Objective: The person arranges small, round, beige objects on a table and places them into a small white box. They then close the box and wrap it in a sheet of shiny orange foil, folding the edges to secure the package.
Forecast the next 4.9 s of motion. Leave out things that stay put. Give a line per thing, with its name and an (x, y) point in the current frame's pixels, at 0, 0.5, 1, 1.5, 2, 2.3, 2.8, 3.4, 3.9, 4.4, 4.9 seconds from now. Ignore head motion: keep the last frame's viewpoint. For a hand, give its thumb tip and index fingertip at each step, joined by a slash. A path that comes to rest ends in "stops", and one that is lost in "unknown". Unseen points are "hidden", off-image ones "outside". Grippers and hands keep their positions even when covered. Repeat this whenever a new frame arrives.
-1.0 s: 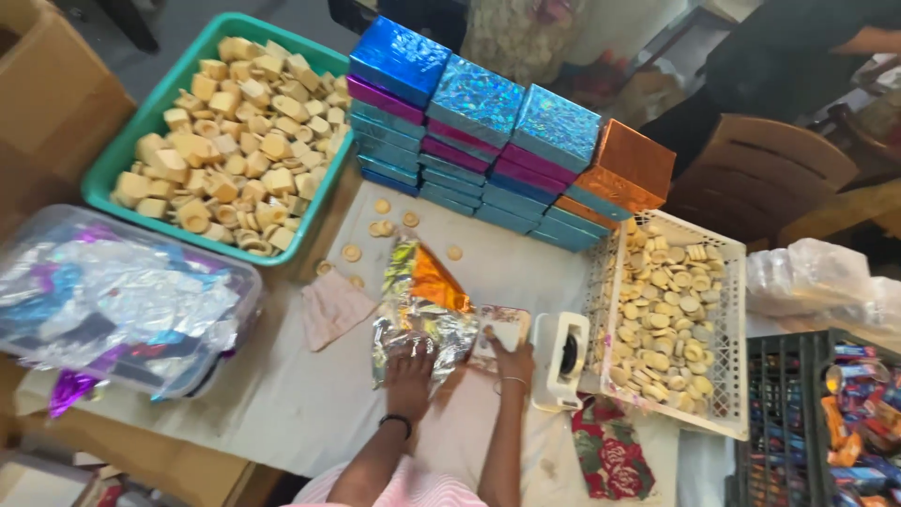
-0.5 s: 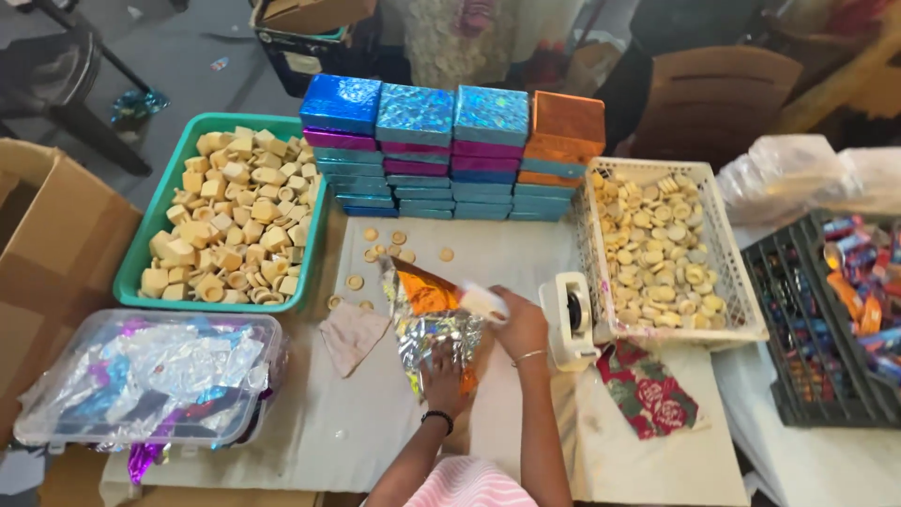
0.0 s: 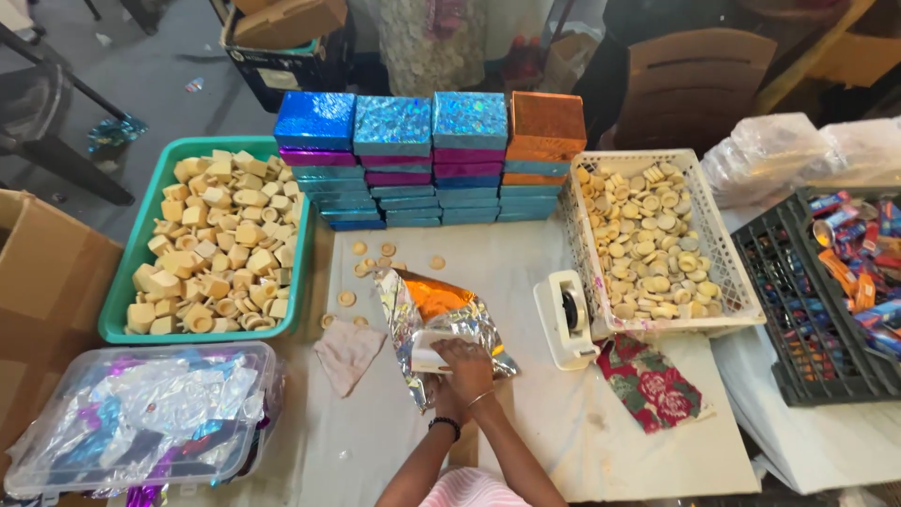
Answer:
small white box: (438, 352) (452, 342) (439, 321) (428, 317) (431, 334) stops
orange and silver foil sheet: (441, 327) (432, 327) (437, 329) (429, 323) (444, 319) (444, 331) (446, 350) (442, 342) (432, 335) (444, 344) (440, 350)
left hand: (475, 394)/(465, 364) (474, 394)/(462, 377) (480, 390)/(468, 366) (478, 389)/(468, 366) (431, 387)/(406, 379) (416, 394)/(407, 399) (413, 419)/(414, 419) unknown
right hand: (445, 366)/(434, 344) (452, 365)/(440, 348) (449, 344)/(433, 328) (448, 343)/(427, 323) (499, 366)/(514, 341) (508, 376)/(514, 369) (511, 387)/(512, 378) (502, 381)/(503, 377) (497, 395)/(497, 389) (505, 404)/(503, 389) (513, 409)/(509, 403)

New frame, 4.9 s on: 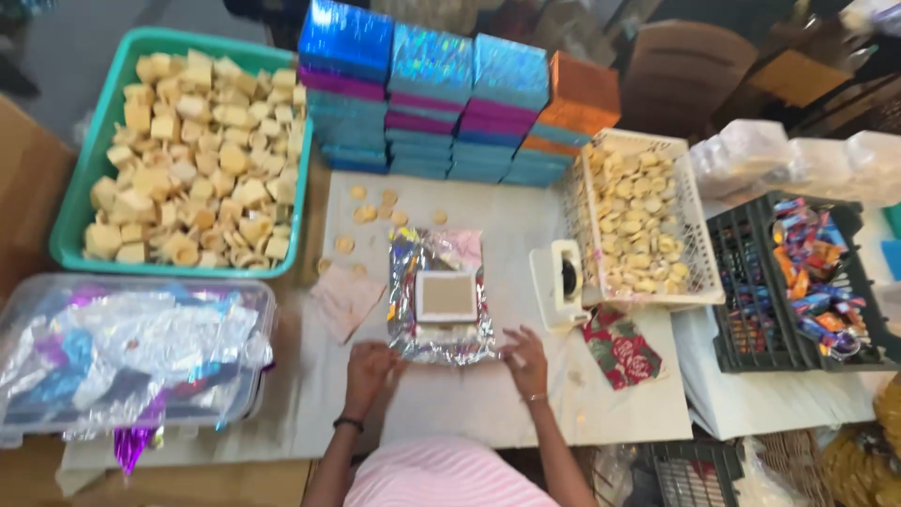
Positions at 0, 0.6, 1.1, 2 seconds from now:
left hand: (392, 358)/(395, 354) (409, 328)/(411, 321) (383, 300)/(371, 290) (433, 297)/(441, 278)
right hand: (505, 358)/(504, 351) (513, 318)/(510, 313) (483, 288)/(484, 288) (498, 318)/(505, 298)

